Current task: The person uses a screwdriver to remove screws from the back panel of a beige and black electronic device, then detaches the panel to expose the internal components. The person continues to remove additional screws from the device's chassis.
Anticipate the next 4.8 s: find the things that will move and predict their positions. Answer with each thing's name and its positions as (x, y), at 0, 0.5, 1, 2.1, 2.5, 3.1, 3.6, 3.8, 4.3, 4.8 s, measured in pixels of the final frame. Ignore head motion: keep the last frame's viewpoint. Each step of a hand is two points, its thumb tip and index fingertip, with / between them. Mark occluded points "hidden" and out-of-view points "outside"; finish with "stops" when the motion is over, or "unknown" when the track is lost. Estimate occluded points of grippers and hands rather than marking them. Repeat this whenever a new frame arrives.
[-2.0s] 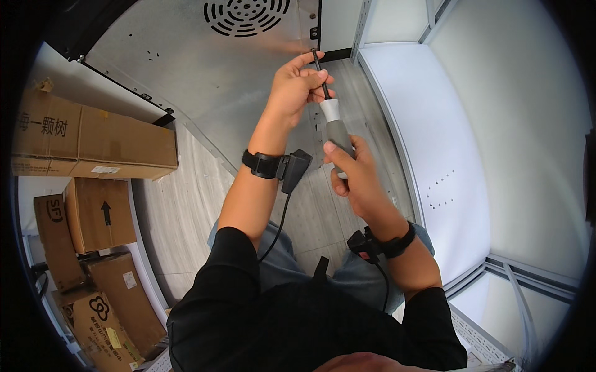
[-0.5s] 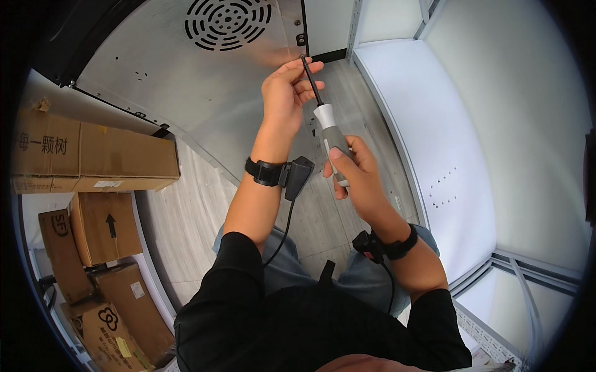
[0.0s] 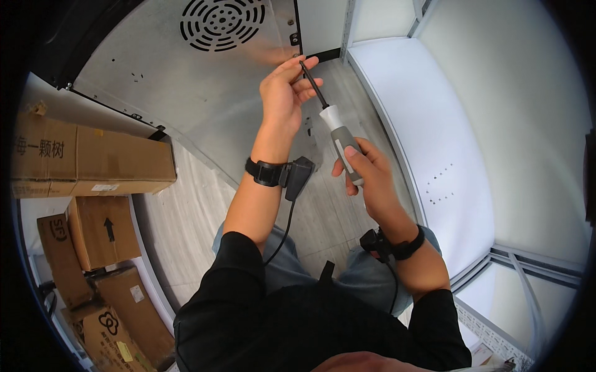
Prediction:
gray and white screwdriver: (332, 119) (440, 128) (448, 186) (425, 179) (397, 210) (334, 241) (250, 240) (241, 237) (235, 235) (232, 237)
small dark screw: hidden hidden hidden (390, 145) (336, 188) (248, 199) (213, 157) (211, 146) (211, 143) (212, 141)
left hand: (296, 65)/(303, 58) (395, 89)/(395, 91) (436, 150)/(435, 144) (385, 141)/(390, 142) (332, 187)/(339, 188) (239, 200)/(250, 196) (209, 161)/(224, 156) (212, 158)/(225, 149) (211, 154)/(223, 143) (213, 154)/(231, 150)
right hand: (348, 145)/(338, 148) (466, 145)/(456, 137) (452, 196)/(449, 193) (437, 186)/(432, 181) (415, 217)/(408, 210) (358, 259)/(357, 239) (258, 266)/(269, 245) (242, 263)/(257, 243) (237, 261)/(251, 242) (232, 262)/(248, 242)

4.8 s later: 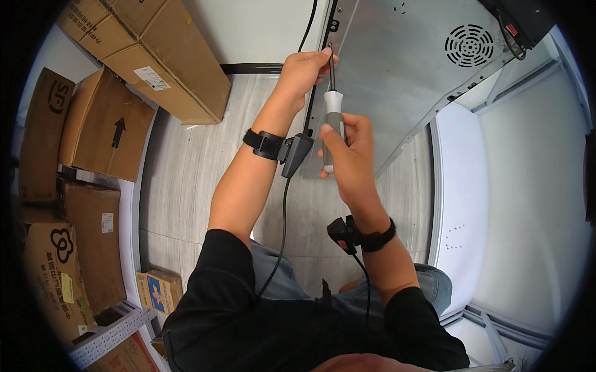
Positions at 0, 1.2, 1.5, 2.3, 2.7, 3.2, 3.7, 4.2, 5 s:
gray and white screwdriver: (333, 104) (328, 106) (330, 102) (331, 101) (331, 99) (335, 99) (339, 97) (370, 111) (452, 245)
left hand: (329, 52)/(337, 59) (333, 64)/(336, 74) (335, 62)/(340, 75) (334, 67)/(339, 77) (336, 64)/(343, 71) (341, 62)/(343, 58) (338, 61)/(341, 50) (352, 66)/(353, 60) (452, 215)/(457, 213)
right hand: (325, 126)/(336, 121) (330, 131)/(320, 136) (341, 126)/(316, 128) (341, 125)/(311, 134) (343, 128)/(324, 134) (329, 134)/(331, 132) (347, 132)/(336, 134) (392, 143)/(382, 139) (450, 254)/(452, 248)

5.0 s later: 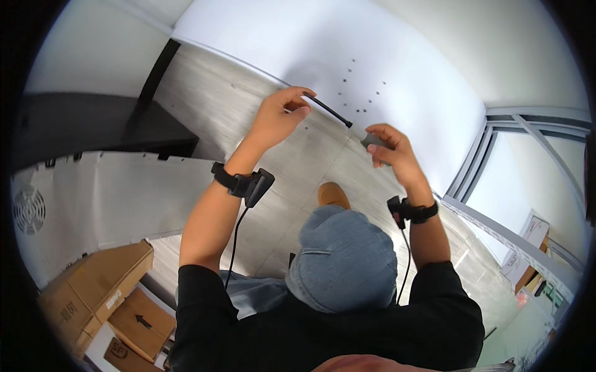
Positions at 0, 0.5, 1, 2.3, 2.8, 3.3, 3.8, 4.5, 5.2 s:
gray and white screwdriver: (358, 133) (392, 142) (382, 141) (217, 169) (255, 192) (256, 195) (259, 193) (256, 194) (260, 191)
small dark screw: hidden (353, 111) (343, 95) (217, 177) (235, 174) (231, 166) (236, 165) stops
left hand: (304, 111)/(312, 96) (352, 116)/(354, 107) (342, 98)/(342, 99) (215, 178)/(217, 174) (229, 173)/(232, 169) (227, 167)/(232, 165) (234, 166)/(237, 164) stops
right hand: (367, 149)/(365, 134) (398, 155)/(396, 147) (391, 154)/(388, 144) (227, 163)/(228, 154) (260, 200)/(266, 194) (261, 204)/(264, 196) (263, 204)/(266, 196) (261, 205)/(264, 197) (270, 201)/(274, 200)

